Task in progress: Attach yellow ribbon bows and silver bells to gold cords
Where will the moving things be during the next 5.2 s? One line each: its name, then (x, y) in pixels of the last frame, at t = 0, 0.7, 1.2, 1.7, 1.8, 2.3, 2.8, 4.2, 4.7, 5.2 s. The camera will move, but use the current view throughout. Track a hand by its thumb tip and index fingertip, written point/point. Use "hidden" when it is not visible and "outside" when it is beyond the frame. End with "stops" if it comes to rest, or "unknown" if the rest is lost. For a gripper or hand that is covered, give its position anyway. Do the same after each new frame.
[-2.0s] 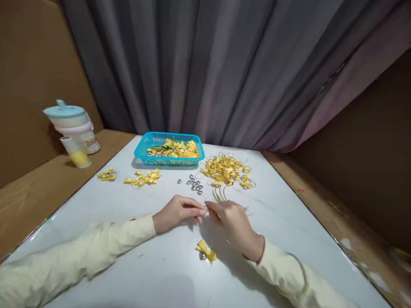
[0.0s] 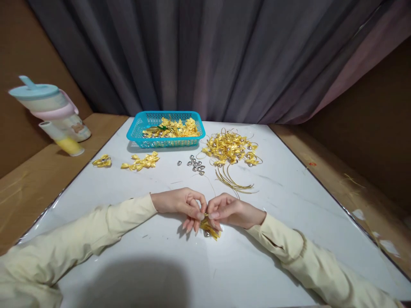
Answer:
gold cord: (206, 215) (203, 221) (200, 214) (204, 214) (204, 213) (204, 214) (203, 213) (204, 211) (203, 209) (236, 207)
left hand: (204, 217)/(201, 215) (207, 222)/(196, 221) (206, 208)/(202, 225) (204, 211)/(198, 218) (204, 211)/(199, 218) (205, 210)/(201, 219) (206, 212)/(199, 218) (204, 209)/(200, 217) (209, 209)/(201, 217) (211, 213)/(210, 201)
right hand: (212, 216)/(211, 220) (205, 215)/(207, 227) (206, 213)/(206, 224) (209, 211)/(206, 220) (209, 212)/(207, 221) (206, 211)/(206, 220) (208, 209)/(206, 221) (206, 210)/(205, 217) (205, 209)/(204, 216) (255, 207)/(238, 212)

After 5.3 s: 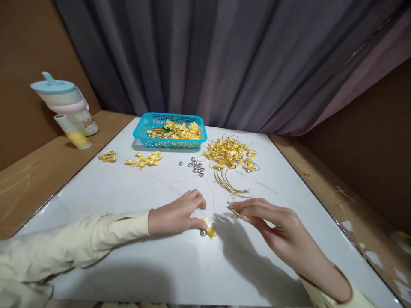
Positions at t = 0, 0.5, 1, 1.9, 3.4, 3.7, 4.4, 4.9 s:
yellow ribbon bow with silver bell: (207, 229) (209, 227) (209, 227) (207, 197) (206, 187) (210, 192) (207, 194) (201, 196)
gold cord: (236, 213) (224, 220) (216, 230) (211, 201) (211, 207) (208, 212) (207, 210) (206, 204)
left hand: (207, 225)/(206, 212) (212, 236)/(208, 219) (205, 229)/(200, 218) (204, 200)/(203, 199) (203, 191)/(203, 199) (204, 193)/(202, 202) (204, 193)/(198, 202) (203, 194)/(197, 202)
right hand: (248, 213)/(235, 219) (227, 219)/(223, 231) (217, 227)/(217, 241) (214, 200)/(212, 209) (212, 191)/(210, 194) (211, 195)/(214, 183) (215, 198)/(209, 191) (211, 195)/(208, 199)

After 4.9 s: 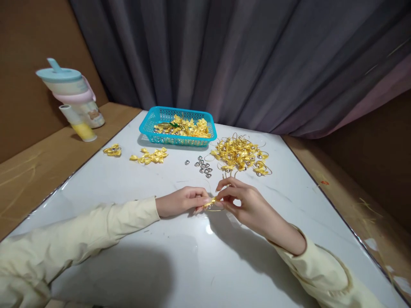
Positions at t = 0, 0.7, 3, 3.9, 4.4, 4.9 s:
yellow ribbon bow with silver bell: (211, 202) (213, 207) (203, 183) (214, 203) stops
gold cord: (215, 210) (217, 221) (211, 190) (219, 214) stops
left hand: (212, 199)/(205, 207) (212, 207)/(205, 214) (203, 183)/(198, 193) (212, 201)/(206, 212) stops

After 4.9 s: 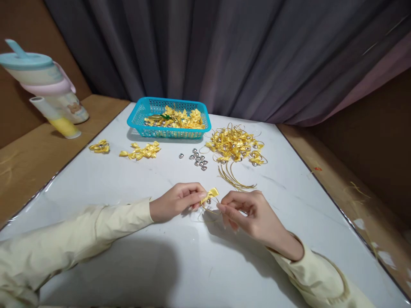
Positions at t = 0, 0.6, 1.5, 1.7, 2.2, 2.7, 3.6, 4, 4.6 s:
gold cord: (215, 207) (215, 206) (211, 203) (212, 204) (213, 197) (215, 208) (213, 201) (214, 209) (214, 208)
right hand: (220, 206)/(223, 218) (220, 205)/(223, 217) (220, 202)/(219, 211) (219, 200)/(220, 211) (235, 201)/(226, 209) (231, 201)/(228, 205) (232, 207)/(222, 208) (225, 209)/(220, 212) (223, 208)/(218, 209)

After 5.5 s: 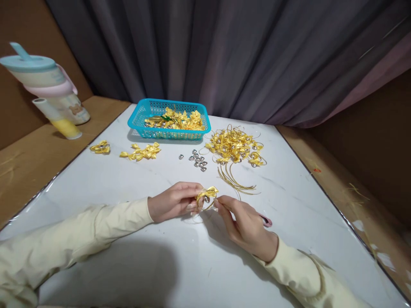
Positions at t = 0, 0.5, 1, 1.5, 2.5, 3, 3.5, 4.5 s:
yellow ribbon bow with silver bell: (207, 195) (206, 196) (206, 198) (206, 198) (204, 210) (204, 209) (205, 208) (205, 213)
gold cord: (208, 207) (208, 208) (208, 209) (208, 209) (206, 217) (205, 217) (213, 212) (200, 225)
left hand: (206, 191)/(199, 201) (205, 190)/(198, 201) (205, 192)/(200, 203) (205, 192)/(201, 202) (203, 203)/(197, 211) (204, 201)/(197, 210) (206, 200)/(198, 211) (206, 211)/(199, 220)
right hand: (221, 206)/(217, 207) (222, 208)/(218, 209) (221, 208)/(217, 210) (222, 209)/(218, 211) (221, 214)/(219, 221) (221, 212)/(220, 219) (229, 212)/(230, 216) (215, 211)/(210, 211)

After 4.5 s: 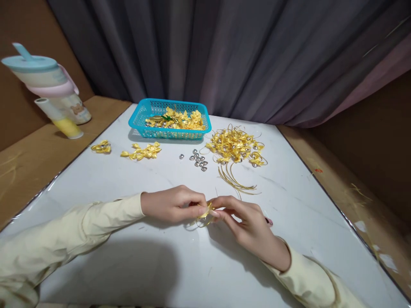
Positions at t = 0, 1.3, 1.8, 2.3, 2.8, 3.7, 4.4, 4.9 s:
yellow ribbon bow with silver bell: (205, 213) (197, 192) (196, 188) (164, 165) (175, 166) (197, 173) stops
gold cord: (200, 224) (193, 206) (186, 211) (157, 169) (166, 163) (198, 190) (205, 190) (192, 192)
left hand: (206, 211)/(199, 220) (197, 190)/(190, 194) (196, 180)/(194, 184) (157, 157)/(160, 166) (175, 145)/(184, 156) (199, 181)/(199, 179) (196, 187)/(200, 188) (194, 187)/(197, 194)
right hand: (215, 211)/(210, 211) (213, 204)/(220, 211) (204, 190)/(202, 195) (219, 182)/(214, 186) (211, 184)/(205, 181) (200, 198)/(193, 198) (209, 191)/(200, 196) (214, 187)/(207, 191)

